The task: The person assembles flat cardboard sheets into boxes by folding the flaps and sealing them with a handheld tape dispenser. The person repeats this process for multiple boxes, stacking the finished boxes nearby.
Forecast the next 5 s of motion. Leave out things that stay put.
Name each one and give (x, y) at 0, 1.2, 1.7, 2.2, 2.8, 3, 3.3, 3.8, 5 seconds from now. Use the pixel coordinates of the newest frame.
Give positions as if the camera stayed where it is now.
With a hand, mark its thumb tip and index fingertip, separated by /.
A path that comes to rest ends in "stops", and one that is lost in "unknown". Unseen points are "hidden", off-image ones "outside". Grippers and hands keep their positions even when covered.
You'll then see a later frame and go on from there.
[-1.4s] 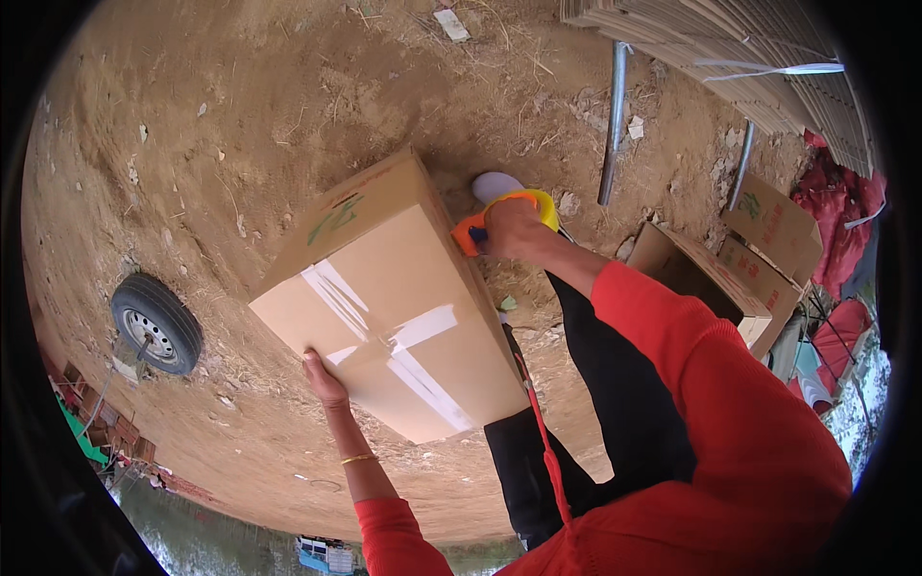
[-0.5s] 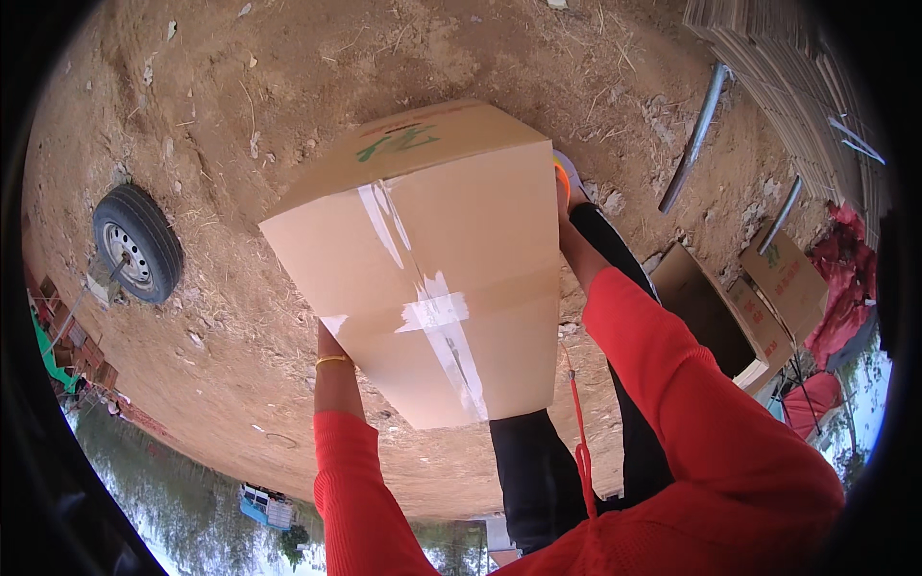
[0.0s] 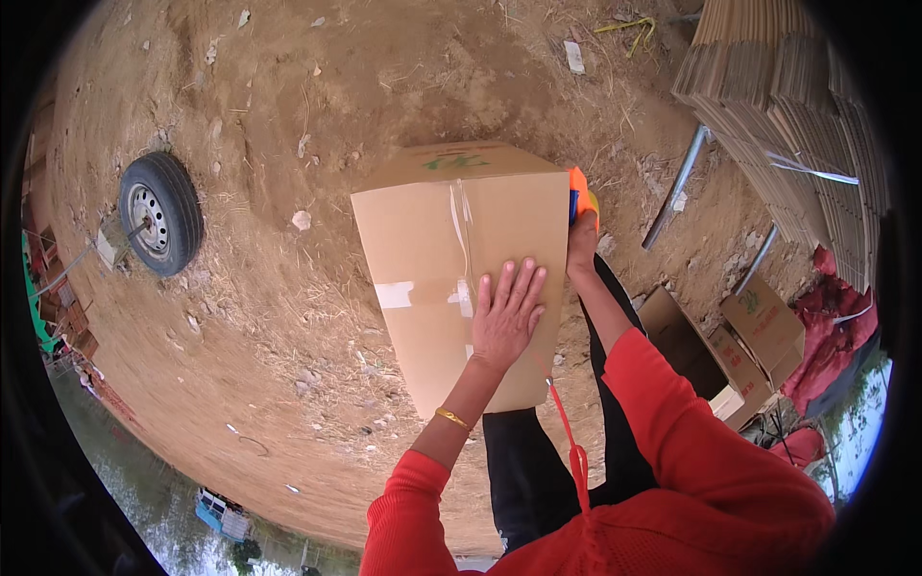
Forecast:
assembled taped cardboard box: (458, 274) (472, 256) (472, 256) (472, 256) (484, 250) (469, 264) (441, 292) (449, 291) (460, 273)
orange and blue tape dispenser: (582, 204) (530, 324) (504, 394) (530, 406) (553, 382) (545, 374) (538, 367) (607, 314) (565, 301)
left hand: (539, 309)/(540, 272) (470, 330)/(481, 317) (400, 361)/(405, 358) (396, 308)/(402, 309) (428, 287)/(432, 268) (413, 290)/(429, 277) (428, 329)/(409, 320) (388, 339)/(389, 338) (383, 347)/(380, 344)
right hand: (559, 205)/(574, 220) (541, 363)/(553, 306) (508, 423)/(527, 371) (532, 434)/(554, 391) (552, 411)/(572, 367) (547, 400)/(566, 356) (538, 389)/(558, 351) (612, 336)/(615, 303) (531, 288)/(550, 292)

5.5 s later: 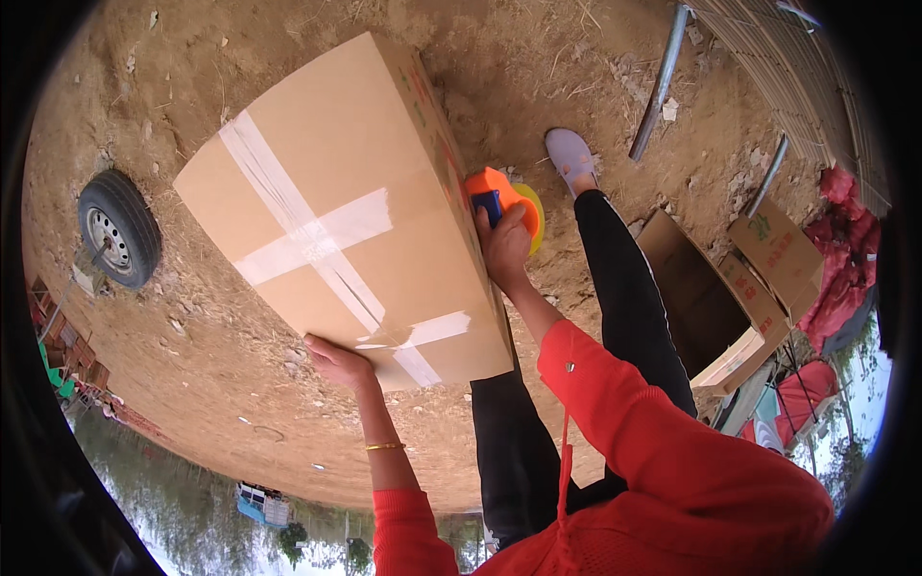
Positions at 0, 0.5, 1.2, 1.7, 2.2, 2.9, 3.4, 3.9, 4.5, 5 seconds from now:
assembled taped cardboard box: (353, 223) (361, 223) (366, 189) (499, 254) (772, 268) (768, 349) stops
orange and blue tape dispenser: (506, 210) (515, 198) (519, 202) (598, 317) (662, 364) (712, 404) (862, 326) hidden hidden (871, 267)
left hand: (303, 338)/(321, 331) (315, 328)/(309, 323) (301, 303)/(309, 293) outside (743, 556)/(776, 530) (726, 230)/(698, 174) unknown
right hand: (478, 211)/(506, 215) (496, 201)/(525, 203) (495, 213)/(524, 213) (577, 334)/(569, 322) (715, 412)/(713, 394) (718, 404)/(711, 394) (867, 326)/(861, 315) unknown

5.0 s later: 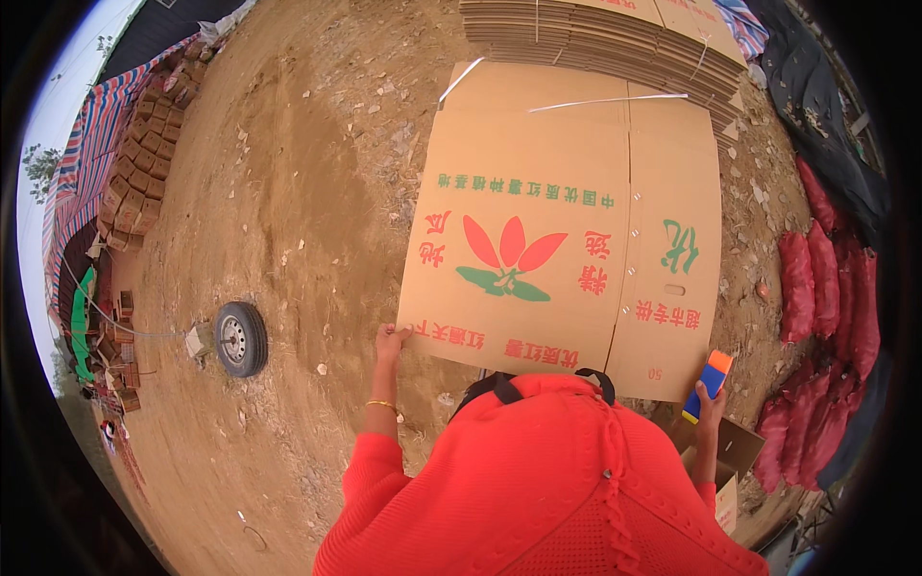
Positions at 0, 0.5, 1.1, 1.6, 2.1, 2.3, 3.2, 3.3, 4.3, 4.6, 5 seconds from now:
orange and blue tape dispenser: (707, 386) (710, 386) (636, 306) (533, 302) (511, 314) (503, 315) (510, 315) (507, 316) (504, 321) (597, 329) (738, 342)
flat printed cardboard sheet: (562, 245) (559, 254) (563, 254) (563, 254) (563, 254) (563, 254) (563, 252) (559, 253) (558, 264) (558, 261) (574, 262)
left hand: (411, 325)/(403, 324) (411, 302)/(410, 303) (501, 269)/(501, 254) (505, 271)/(505, 278) (393, 279)/(394, 288) (398, 286)/(399, 295) (429, 295)/(431, 296) (418, 291)/(422, 298) (419, 274)/(414, 299) (410, 274)/(408, 296) (400, 271)/(395, 292)
right hand: (702, 382)/(708, 384) (701, 383)/(708, 385) (627, 341)/(653, 311) (538, 332)/(554, 296) (510, 327)/(529, 309) (502, 328)/(523, 309) (504, 327)/(525, 310) (502, 327)/(525, 311) (498, 333)/(520, 317) (599, 345)/(616, 328) (741, 355)/(744, 343)

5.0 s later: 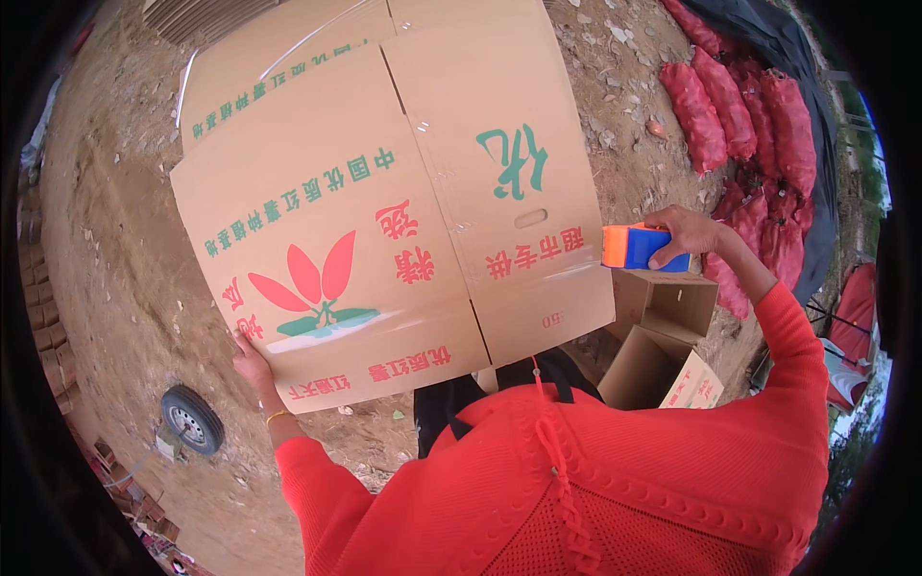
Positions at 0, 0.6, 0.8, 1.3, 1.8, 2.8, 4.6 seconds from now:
orange and blue tape dispenser: (644, 248) (674, 231) (662, 232) (625, 245) (611, 248) (603, 264) (568, 171)
flat printed cardboard sheet: (401, 216) (412, 214) (413, 214) (410, 207) (419, 207) (391, 207) (182, 390)
left hand: (238, 328)/(252, 341) (232, 334)/(243, 347) (232, 337)/(244, 347) (318, 295)/(281, 288) (590, 252)/(588, 224) (581, 240)/(569, 240) unknown
right hand: (653, 269)/(654, 244) (683, 248)/(687, 226) (668, 247)/(671, 227) (627, 261)/(628, 242) (617, 261)/(614, 245) (605, 274)/(601, 262) (620, 226)/(542, 172)

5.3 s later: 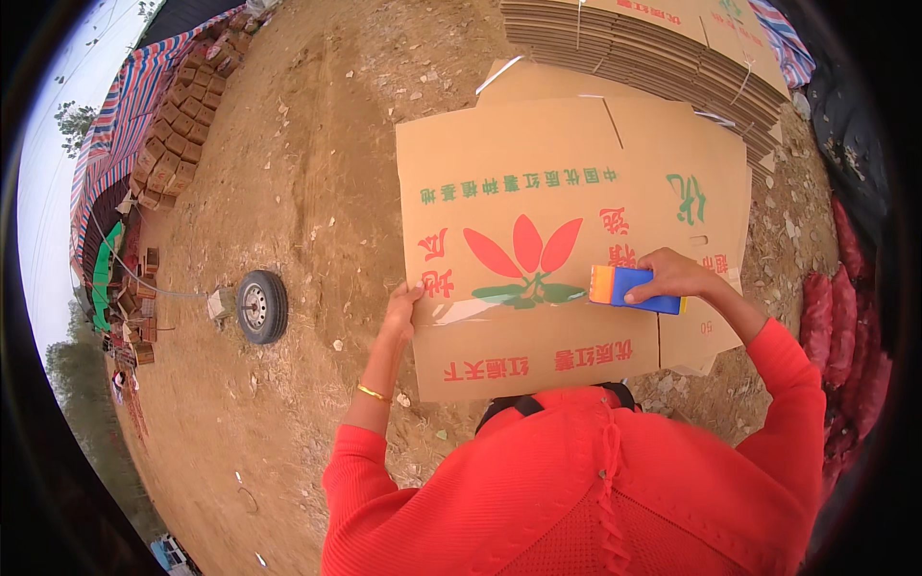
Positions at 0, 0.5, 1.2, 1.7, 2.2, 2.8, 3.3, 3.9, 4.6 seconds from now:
orange and blue tape dispenser: (635, 289) (674, 302) (756, 277) (767, 307) (754, 321) (749, 327) (744, 328) (753, 325) (766, 313)
flat printed cardboard sheet: (562, 245) (555, 253) (570, 265) (573, 265) (564, 268) (574, 258) (602, 243) (633, 234) (692, 216)
left hand: (415, 280)/(423, 279) (413, 289)/(420, 303) (400, 293)/(408, 301) (397, 285)/(404, 292) (395, 279)/(400, 292) (477, 282)/(451, 265) (673, 319)/(690, 293) (721, 295)/(713, 292) (745, 305)/(741, 301)
right hand: (631, 301)/(643, 288) (674, 319)/(688, 300) (759, 292)/(767, 275) (768, 319)/(773, 309) (755, 334)/(765, 322) (749, 339)/(760, 327) (740, 343)/(749, 332) (745, 346)/(752, 336) (755, 347)/(760, 331)

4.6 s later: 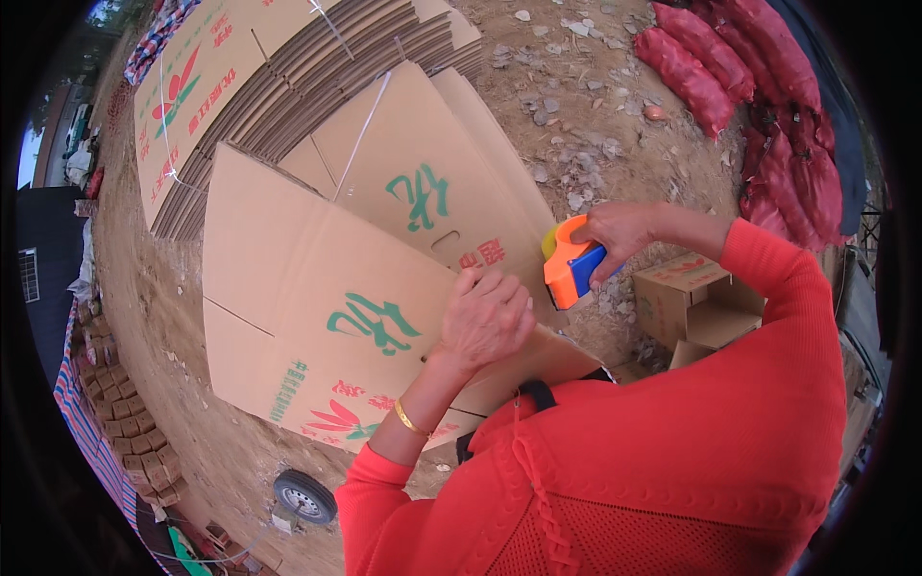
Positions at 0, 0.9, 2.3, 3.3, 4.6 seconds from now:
orange and blue tape dispenser: (572, 261) (575, 240) (469, 182) (452, 196) (452, 196)
flat printed cardboard sheet: (367, 317) (381, 310) (373, 333) (335, 394) outside
left hand: (525, 300)/(515, 303) (506, 297)/(501, 285) (365, 423)/(344, 428) (334, 473)/(356, 465) outside
right hand: (598, 287)/(598, 251) (571, 265)/(590, 232) (461, 200)/(482, 179) (343, 303)/(314, 278) outside

